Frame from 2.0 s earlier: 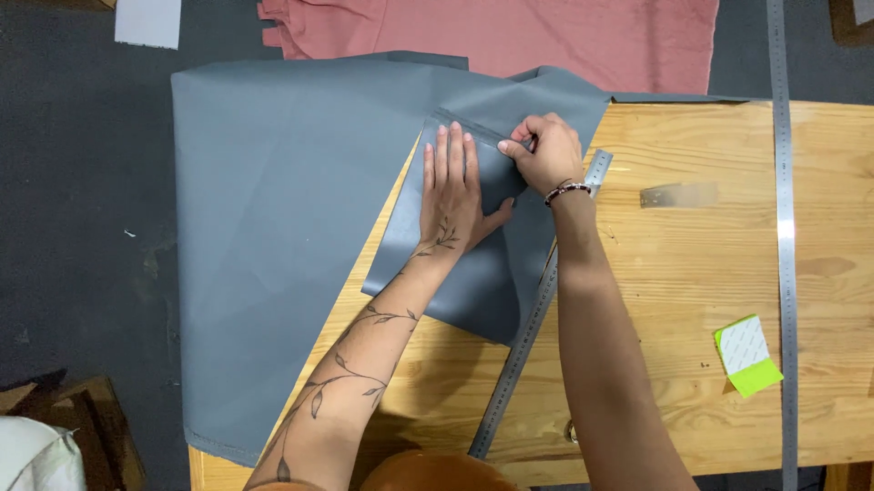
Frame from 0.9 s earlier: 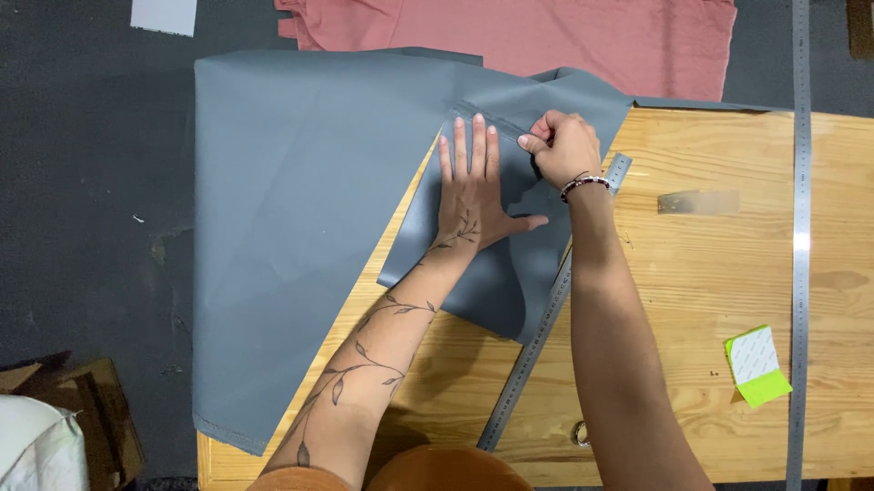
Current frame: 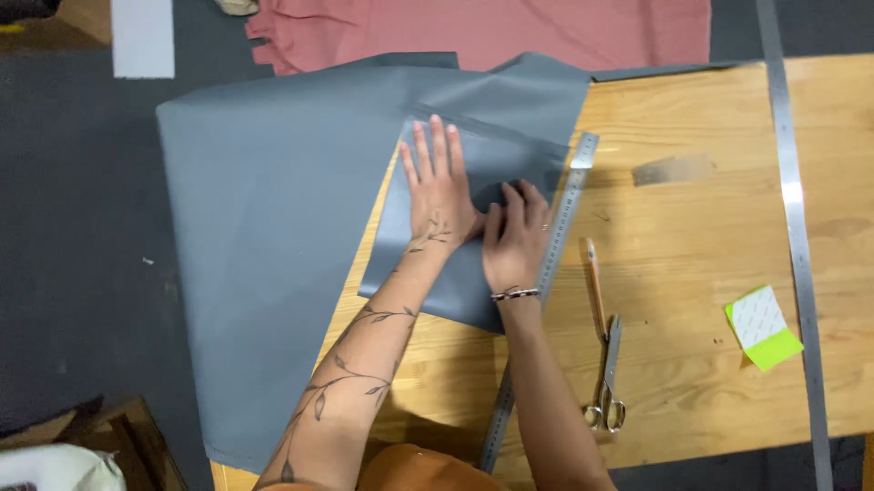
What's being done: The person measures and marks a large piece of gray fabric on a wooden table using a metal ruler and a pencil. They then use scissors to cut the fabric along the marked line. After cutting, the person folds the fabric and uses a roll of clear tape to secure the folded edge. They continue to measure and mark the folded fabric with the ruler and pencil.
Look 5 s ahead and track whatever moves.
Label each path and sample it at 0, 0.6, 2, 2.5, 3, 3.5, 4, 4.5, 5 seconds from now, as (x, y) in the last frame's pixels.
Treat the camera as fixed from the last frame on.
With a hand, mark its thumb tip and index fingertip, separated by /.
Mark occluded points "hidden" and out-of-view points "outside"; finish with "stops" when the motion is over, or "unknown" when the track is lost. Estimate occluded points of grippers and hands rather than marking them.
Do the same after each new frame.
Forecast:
left hand: (483, 200)/(451, 126) (482, 212)/(470, 126) (487, 212)/(467, 125) (477, 204)/(467, 140) (473, 188)/(473, 143) (491, 172)/(487, 138) (512, 196)/(526, 171) (533, 235)/(536, 167) (529, 237)/(535, 165)
right hand: (496, 203)/(504, 185) (492, 211)/(500, 183) (491, 212)/(496, 183) (479, 212)/(496, 183) (468, 217)/(494, 178) (450, 234)/(493, 179) (515, 230)/(535, 197) (598, 217)/(611, 222) (549, 162)/(553, 165)

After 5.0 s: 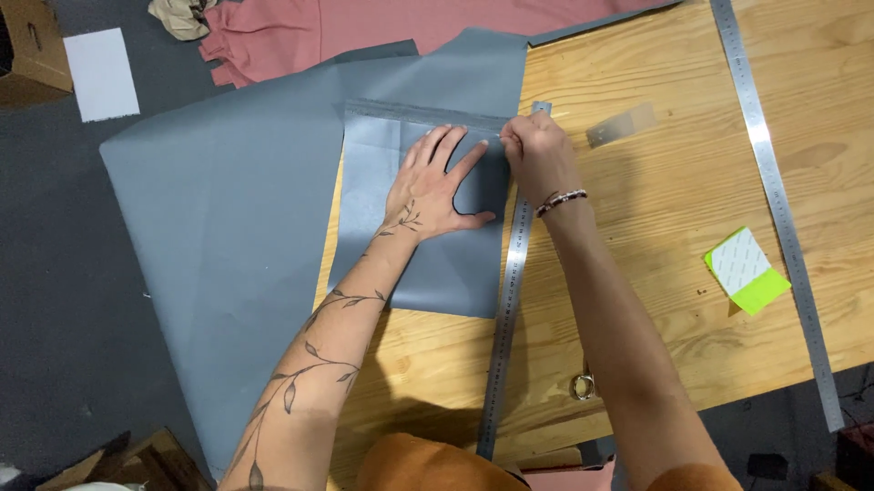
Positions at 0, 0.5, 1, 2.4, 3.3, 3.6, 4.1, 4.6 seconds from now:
right hand: (504, 138)/(507, 141) (505, 136)/(506, 142) (501, 134)/(503, 137) (576, 245)/(591, 228) (530, 233)/(537, 226) (508, 232)/(518, 226) (507, 237)/(512, 239) (504, 243)/(505, 230)

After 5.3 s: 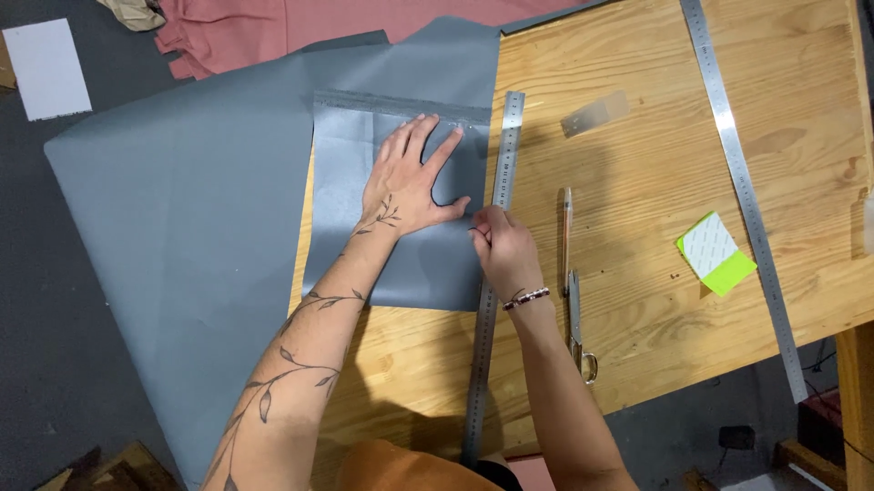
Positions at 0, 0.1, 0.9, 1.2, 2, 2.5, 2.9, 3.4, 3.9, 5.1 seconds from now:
left hand: (466, 203)/(459, 132) (465, 202)/(459, 132) (464, 204)/(458, 132) (465, 205)/(458, 132) (465, 202)/(459, 133) (467, 203)/(462, 134) (464, 206)/(459, 135) (409, 172)/(411, 142) (379, 177)/(356, 125) (380, 187)/(339, 117)
right hand: (475, 233)/(476, 223) (474, 230)/(474, 223) (475, 227)/(491, 218) (488, 232)/(499, 229) (494, 241)/(496, 233) (488, 245)/(492, 238) (488, 156)/(493, 161) (451, 126)/(459, 137) (459, 146)/(469, 146) (384, 121)/(381, 115)

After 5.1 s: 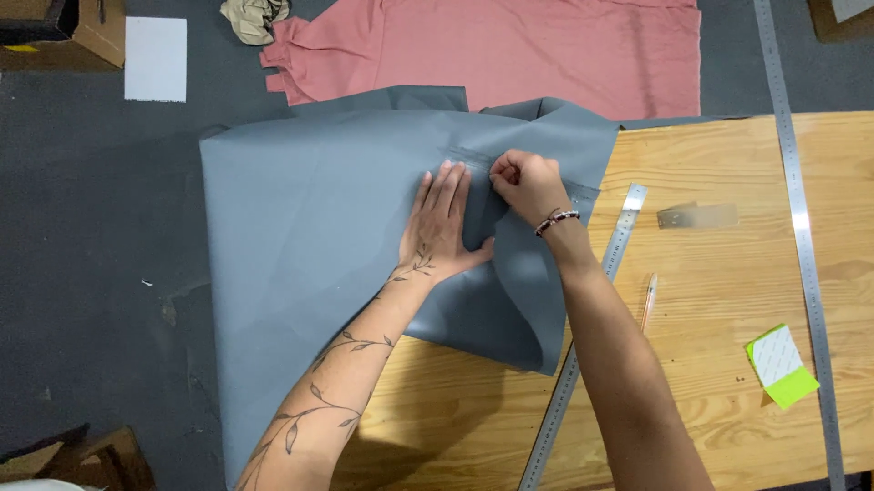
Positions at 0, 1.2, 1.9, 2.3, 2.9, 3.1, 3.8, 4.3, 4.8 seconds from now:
shorter metal ruler: (574, 357) (574, 357) (574, 357) (574, 357) (568, 363) (572, 366) (512, 382) (519, 384) (521, 380)
left hand: (488, 241)/(472, 174) (492, 241)/(473, 175) (493, 242)/(494, 187) (509, 275)/(527, 231) (533, 371)/(532, 288) (542, 340)/(530, 284) (545, 280)/(562, 238) (536, 347)/(564, 239) (533, 345)/(566, 237)
right hand: (496, 181)/(495, 176) (485, 177)/(484, 174) (485, 301)/(507, 272) (489, 343)/(500, 316) (553, 360)/(587, 351) (564, 365)/(570, 364) (507, 391)/(521, 358) (505, 407)/(529, 373) (645, 339)/(665, 319)

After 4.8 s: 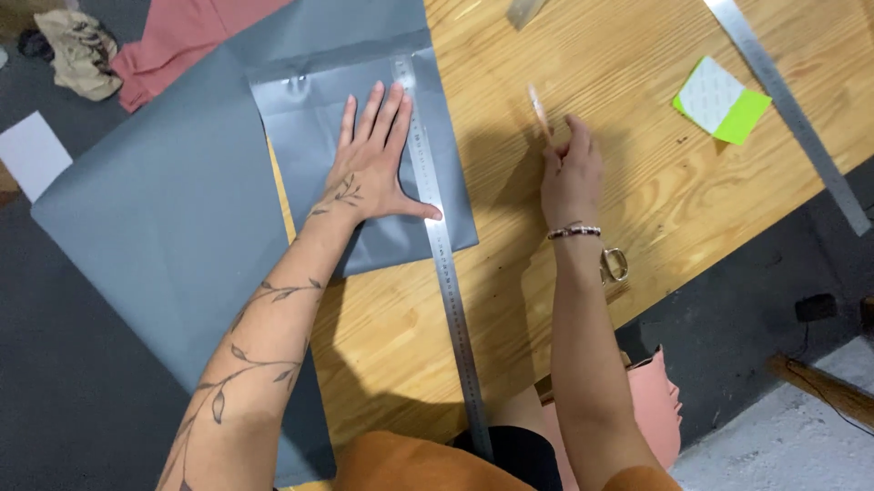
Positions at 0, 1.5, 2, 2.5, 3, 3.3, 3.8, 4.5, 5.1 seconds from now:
orange pencil: (549, 136) (488, 252) (487, 253) (487, 252) (450, 36) (426, 11) (423, 13) (436, 28) (471, 247)
right hand: (556, 154)/(563, 121) (458, 253)/(453, 245) (458, 252)/(454, 245) (457, 252)/(454, 246) (449, 27)/(452, 18) (410, 24)/(407, 27) (409, 25)/(406, 31) (421, 37)/(424, 34) (440, 284)/(471, 286)

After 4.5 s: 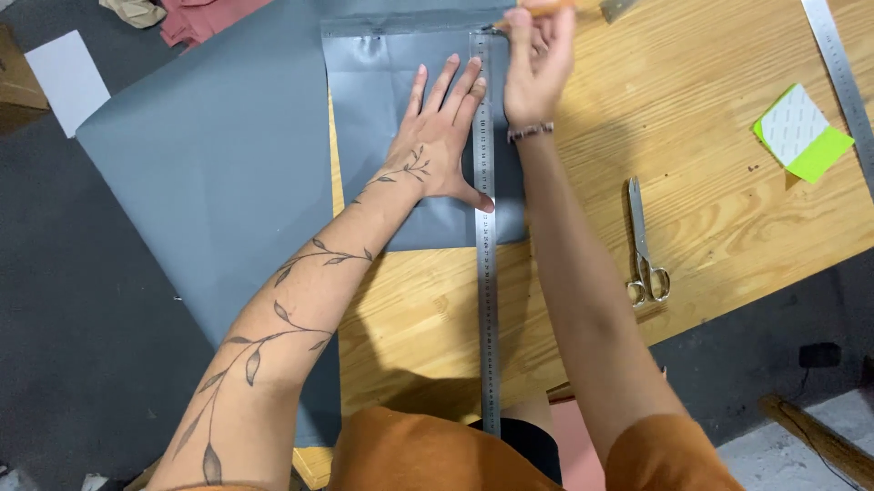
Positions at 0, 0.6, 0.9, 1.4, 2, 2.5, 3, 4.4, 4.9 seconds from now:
shorter metal ruler: (488, 245) (484, 247) (486, 241) (400, 225) (381, 259) (378, 267) (369, 267) stops
orange pencil: (537, 10) (515, 244) (512, 233) (429, 221) (414, 110) (397, 120) (397, 119) (397, 109) (395, 108)
left hand: (494, 217)/(484, 80) (494, 219)/(481, 81) (498, 210)/(475, 100) (407, 209)/(399, 173) (379, 234)/(376, 218) (381, 242)/(354, 232) (379, 277)/(362, 271) (371, 282)/(359, 276) (370, 284)/(358, 276)
right hand: (522, 17)/(525, 14) (478, 276)/(511, 284) (476, 276)/(504, 276) (413, 252)/(435, 254) (386, 69)/(386, 70) (371, 94)/(356, 94) stops

